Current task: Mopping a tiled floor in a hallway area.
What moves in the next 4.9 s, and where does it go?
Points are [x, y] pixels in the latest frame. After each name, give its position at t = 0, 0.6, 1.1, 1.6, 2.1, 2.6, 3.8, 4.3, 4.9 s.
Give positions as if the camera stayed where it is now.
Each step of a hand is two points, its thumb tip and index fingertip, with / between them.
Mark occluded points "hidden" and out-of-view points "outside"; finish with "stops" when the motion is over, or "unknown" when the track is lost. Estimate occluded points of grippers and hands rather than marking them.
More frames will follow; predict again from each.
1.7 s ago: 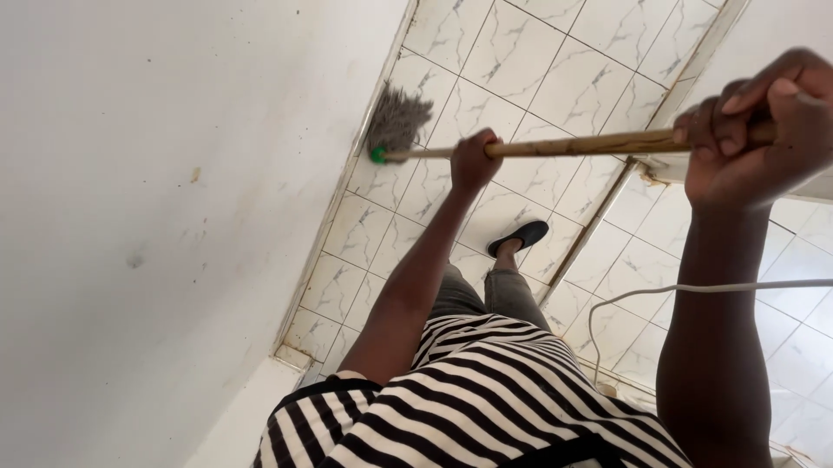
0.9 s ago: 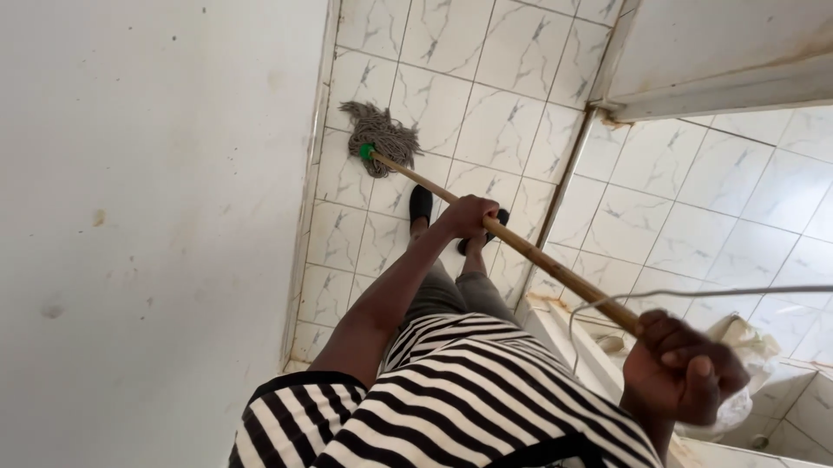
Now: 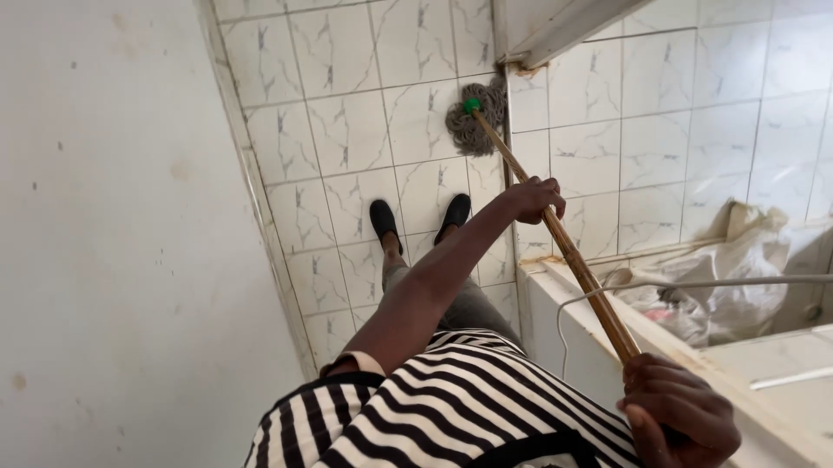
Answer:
string mop with wooden handle: [522, 174] [512, 203] [435, 202] [325, 206] [305, 265] [302, 286] [494, 290] [432, 332] [443, 360]
left hand: [539, 214]/[557, 216] [546, 238]/[547, 235] [482, 224]/[481, 221] [377, 200]/[380, 198] [358, 233]/[359, 233] [359, 258]/[357, 261] [538, 279]/[547, 275] [468, 317]/[470, 311] [470, 334]/[473, 332]
right hand: [624, 401]/[626, 400] [772, 395]/[737, 405] [760, 316]/[723, 330] [546, 185]/[531, 207] [394, 138]/[408, 164] [443, 290]/[445, 300] [817, 458]/[775, 443] [689, 417]/[670, 414] outside

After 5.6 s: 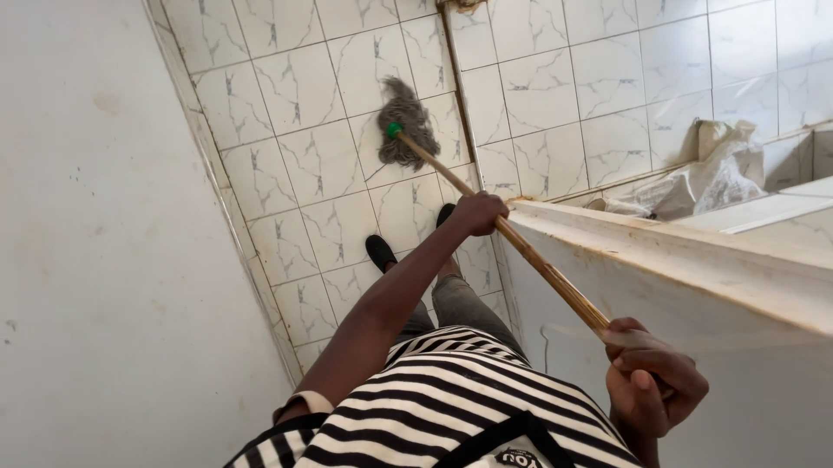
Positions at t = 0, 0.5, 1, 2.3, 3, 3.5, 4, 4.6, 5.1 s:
string mop with wooden handle: [462, 189] [495, 210] [420, 237] [379, 204] [459, 245] [410, 238] [320, 224] [243, 285] [269, 319]
left hand: [492, 223]/[500, 219] [511, 227]/[518, 229] [464, 242]/[473, 242] [430, 212]/[435, 210] [496, 253]/[503, 252] [458, 242]/[463, 239] [383, 209]/[387, 205] [300, 227]/[301, 224] [320, 264]/[318, 262]
right hand: [641, 371]/[621, 358] [736, 345]/[686, 339] [694, 290]/[659, 305] [518, 405]/[512, 394] [675, 456]/[634, 423] [666, 357]/[631, 362] [527, 283]/[522, 287] [288, 215]/[325, 232] [295, 214]/[325, 235]

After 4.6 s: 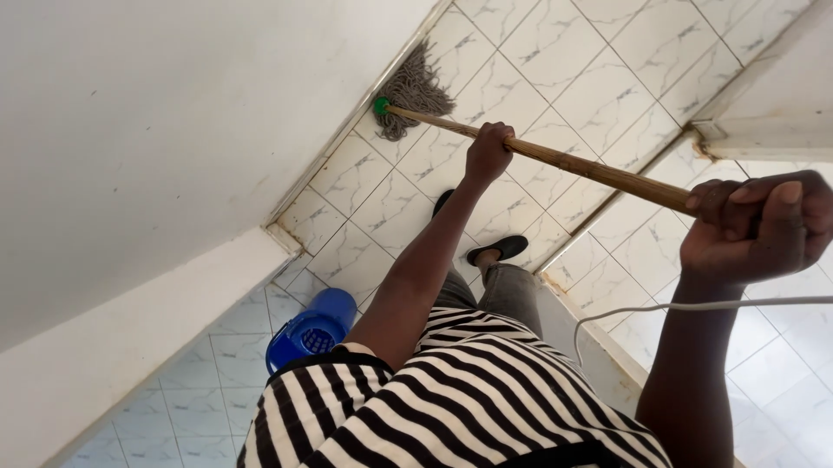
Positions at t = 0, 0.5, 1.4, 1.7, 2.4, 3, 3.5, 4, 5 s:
string mop with wooden handle: [472, 133] [436, 174] [494, 220] [540, 271] [603, 355] [532, 347] [433, 289] [487, 321] [497, 344]
left hand: [506, 141]/[511, 140] [471, 178]/[473, 175] [501, 243]/[507, 246] [541, 283]/[543, 284] [596, 371]/[598, 372] [545, 386]/[550, 382] [446, 310]/[448, 305] [490, 343]/[492, 346] [506, 369]/[502, 372]
right hand: [802, 185]/[747, 215] [717, 172]/[685, 205] [685, 450]/[649, 445] outside outside outside outside outside outside

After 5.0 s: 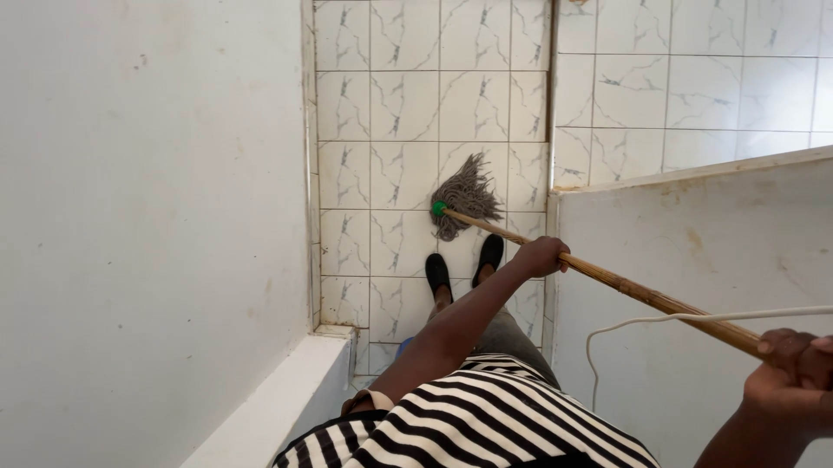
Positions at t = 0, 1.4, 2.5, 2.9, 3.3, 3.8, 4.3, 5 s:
string mop with wooden handle: [523, 242] [546, 272] [565, 320] [565, 307] [579, 231] [623, 204] [589, 249] [570, 292]
left hand: [562, 263]/[561, 268] [562, 275]/[567, 275] [599, 339]/[598, 336] [580, 318]/[582, 320] [580, 248]/[582, 253] [623, 227]/[626, 232] [618, 258]/[618, 258] [618, 308]/[624, 305]
right hand: outside/[801, 362] outside/[812, 420] outside outside [800, 454]/[762, 451] [796, 409]/[767, 414] [803, 452]/[770, 452] outside

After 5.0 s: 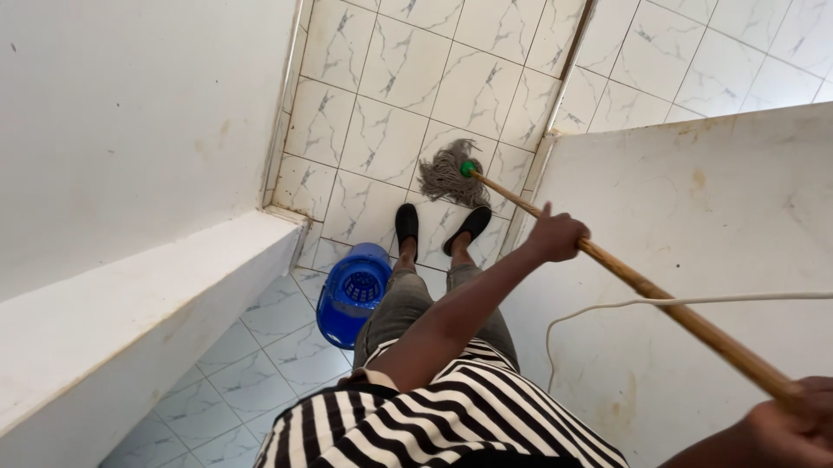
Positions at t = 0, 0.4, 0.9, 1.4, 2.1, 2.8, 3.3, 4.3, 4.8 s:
string mop with wooden handle: [539, 214] [482, 189] [363, 150] [329, 181] [407, 263] [504, 252] [536, 291] [537, 349] [515, 324]
left hand: [578, 242]/[584, 241] [526, 211]/[532, 214] [413, 158]/[418, 158] [379, 177]/[381, 175] [444, 245]/[444, 248] [525, 249]/[527, 245] [544, 299]/[549, 309] [571, 394]/[572, 390] [538, 336]/[538, 337]
right hand: [823, 441]/[799, 414] [791, 436]/[772, 377] [624, 244]/[608, 232] [561, 200]/[544, 211] [656, 342]/[633, 348] [692, 467]/[665, 454] outside unknown

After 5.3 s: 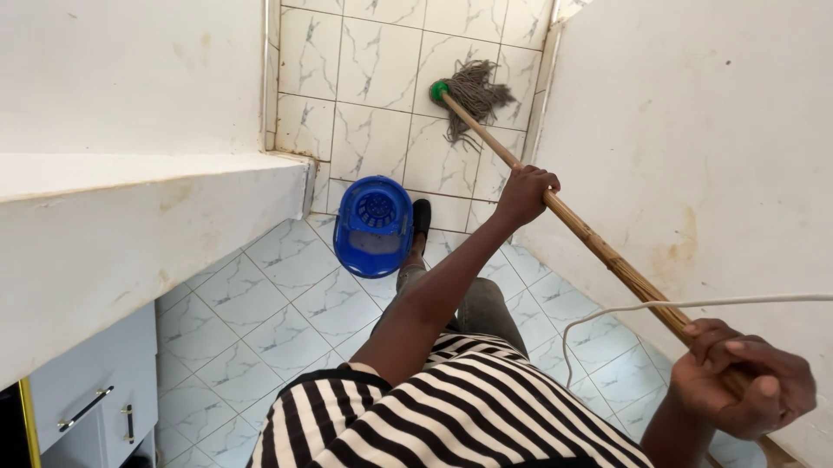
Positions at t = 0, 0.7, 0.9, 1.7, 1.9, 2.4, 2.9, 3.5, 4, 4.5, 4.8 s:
string mop with wooden handle: [515, 165] [456, 180] [451, 198] [568, 265] [576, 291] [544, 342] [538, 381] [551, 321] [561, 279] [557, 324] [536, 326]
left hand: [546, 191]/[551, 192] [500, 193]/[504, 189] [494, 210]/[497, 206] [593, 270]/[599, 269] [604, 289]/[609, 288] [571, 319]/[571, 316] [577, 405]/[580, 399] [571, 320]/[577, 322] [566, 280]/[569, 278] [593, 329]/[579, 324] [583, 347]/[565, 345]
right hand: [777, 379]/[745, 346] [764, 302]/[729, 305] [746, 328]/[710, 322] outside outside outside outside outside outside outside outside

